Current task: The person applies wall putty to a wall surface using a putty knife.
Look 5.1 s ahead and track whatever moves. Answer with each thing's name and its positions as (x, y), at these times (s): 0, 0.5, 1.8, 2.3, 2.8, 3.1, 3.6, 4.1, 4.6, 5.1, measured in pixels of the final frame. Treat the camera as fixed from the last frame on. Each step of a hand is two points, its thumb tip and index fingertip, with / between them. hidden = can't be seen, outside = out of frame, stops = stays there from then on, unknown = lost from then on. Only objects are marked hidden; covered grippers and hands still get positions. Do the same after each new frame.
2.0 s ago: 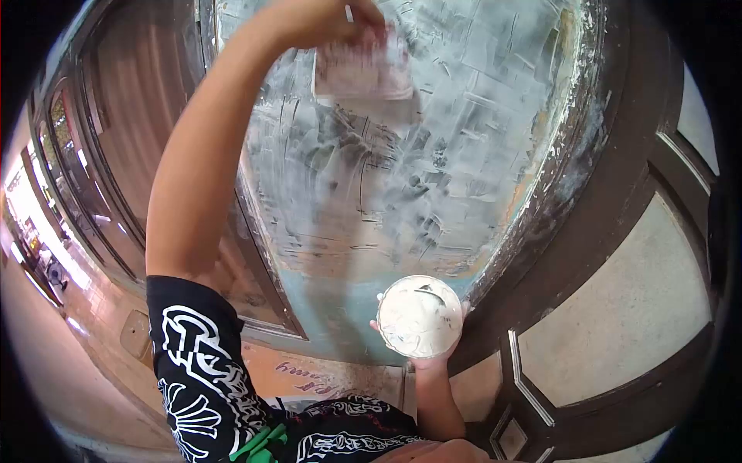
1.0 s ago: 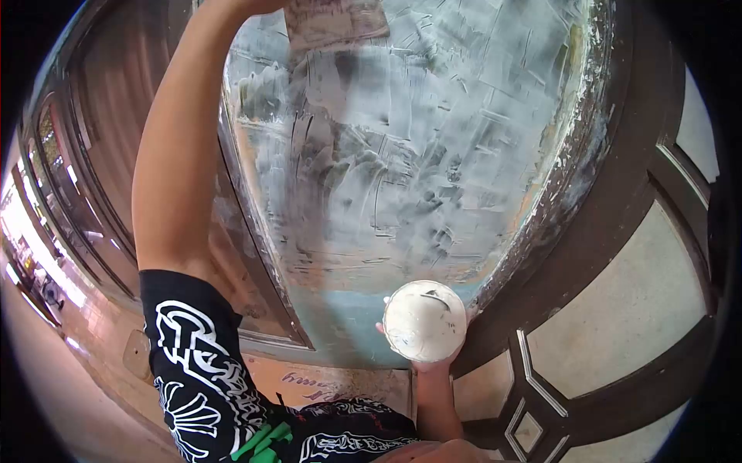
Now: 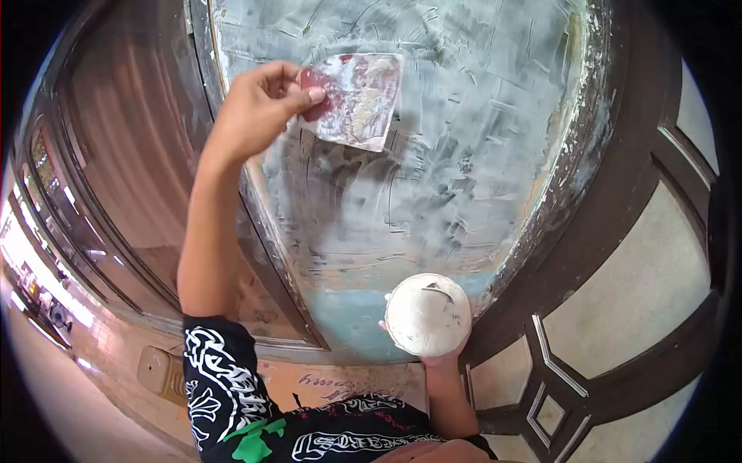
red putty scraper: (355, 100) (332, 99) (239, 120) (243, 126) (297, 98) (303, 94) (308, 55) (278, 26) (291, 21) (338, 32)
round tub of white putty: (428, 315) (422, 321) (397, 317) (382, 317) (387, 316) (393, 316) (404, 318) (405, 321) (405, 323) (416, 323)
left hand: (319, 92)/(313, 88) (305, 104)/(293, 98) (217, 128)/(211, 125) (219, 133)/(212, 128) (296, 53)/(306, 40) (303, 57)/(318, 45) (306, 23)/(320, 12) (269, 1)/outside outside (333, 9)/(345, 1)
right hand: (476, 302)/(431, 279) (469, 302)/(418, 285) (444, 293)/(386, 282) (428, 290)/(370, 282) (433, 292)/(377, 281) (440, 293)/(386, 280) (450, 297)/(398, 282) (453, 301)/(400, 286) (452, 304)/(398, 288) unknown

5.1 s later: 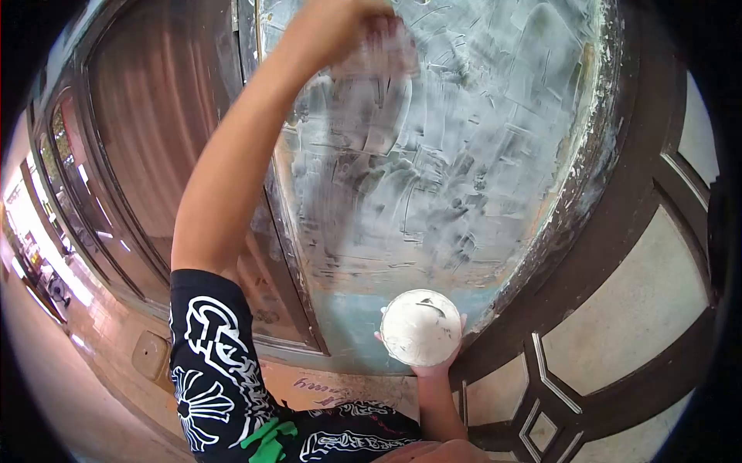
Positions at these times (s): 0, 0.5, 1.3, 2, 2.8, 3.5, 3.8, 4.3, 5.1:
red putty scraper: (377, 50) (394, 111) (438, 59) (432, 145) (433, 149) (497, 259) (456, 299) (432, 316) (362, 338)
round tub of white putty: (422, 327) (431, 328) (459, 320) (542, 279) (536, 311) (502, 313) (482, 313) (463, 317) (379, 322)
left hand: (374, 28)/(386, 22) (401, 71)/(414, 67) (442, 34)/(447, 29) (442, 107)/(451, 100) (444, 108)/(455, 107) (489, 218)/(486, 195) (439, 275)/(437, 265) (388, 301)/(388, 301) (340, 315)/(375, 302)

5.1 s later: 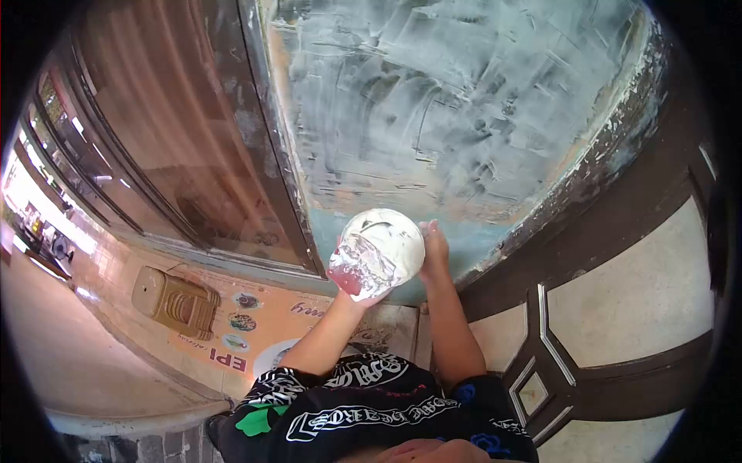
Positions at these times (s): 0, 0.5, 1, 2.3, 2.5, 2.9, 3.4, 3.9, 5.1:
red putty scraper: (362, 266) (322, 247) (301, 249) (343, 253) (344, 251) (342, 255) (356, 248) (380, 173) (309, 23)
round tub of white putty: (381, 249) (343, 220) (315, 243) (329, 236) (326, 235) (326, 235) (341, 233) (354, 223) (303, 192)
left hand: (339, 238)/(379, 226) (288, 226)/(338, 193) (265, 239)/(315, 211) (277, 217)/(330, 197) (276, 216)/(328, 196) (274, 220)/(325, 198) (288, 217)/(339, 197) (298, 198)/(362, 177) (251, 186)/(298, 156)
right hand: (436, 220)/(422, 223) (332, 291)/(327, 252) (344, 271)/(319, 252) (396, 277)/(356, 262) (398, 277)/(356, 260) (392, 276)/(354, 263) (407, 270)/(373, 253) (416, 161)/(406, 148) outside

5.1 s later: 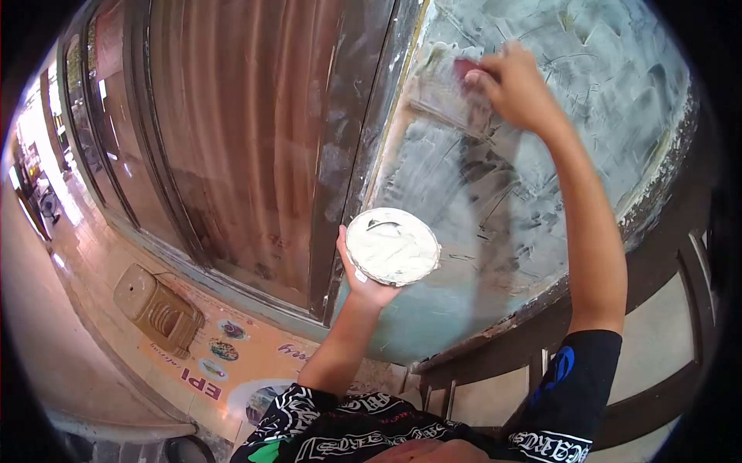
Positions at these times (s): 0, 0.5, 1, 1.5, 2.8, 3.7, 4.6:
red putty scraper: (452, 95) (478, 55) (449, 95) (420, 159) (459, 120) (447, 206) (584, 105)
round tub of white putty: (392, 247) (383, 246) (374, 250) (365, 258) (351, 277) (350, 280) (364, 271)
left hand: (339, 227)/(391, 210) (329, 226)/(384, 210) (319, 230)/(378, 213) (308, 242)/(363, 221) (291, 265)/(346, 240) (291, 266)/(347, 240) (307, 257)/(360, 234)
right hand: (474, 73)/(481, 65) (502, 53)/(506, 46) (482, 76)/(485, 67) (450, 135)/(450, 124) (486, 126)/(493, 122) (472, 188)/(477, 182) (592, 117)/(593, 112)

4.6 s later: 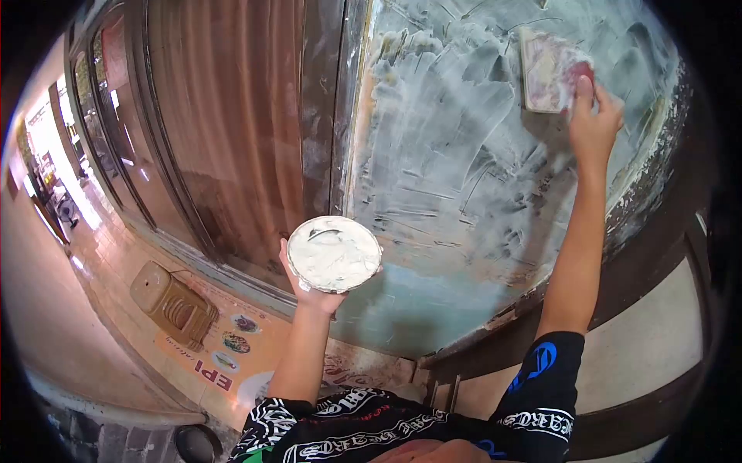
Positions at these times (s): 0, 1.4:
red putty scraper: (554, 73) (455, 230)
round tub of white putty: (334, 253) (373, 258)
left hand: (281, 241)/(330, 220) (314, 249)/(365, 225)
right hand: (563, 83)/(568, 80) (479, 222)/(484, 216)

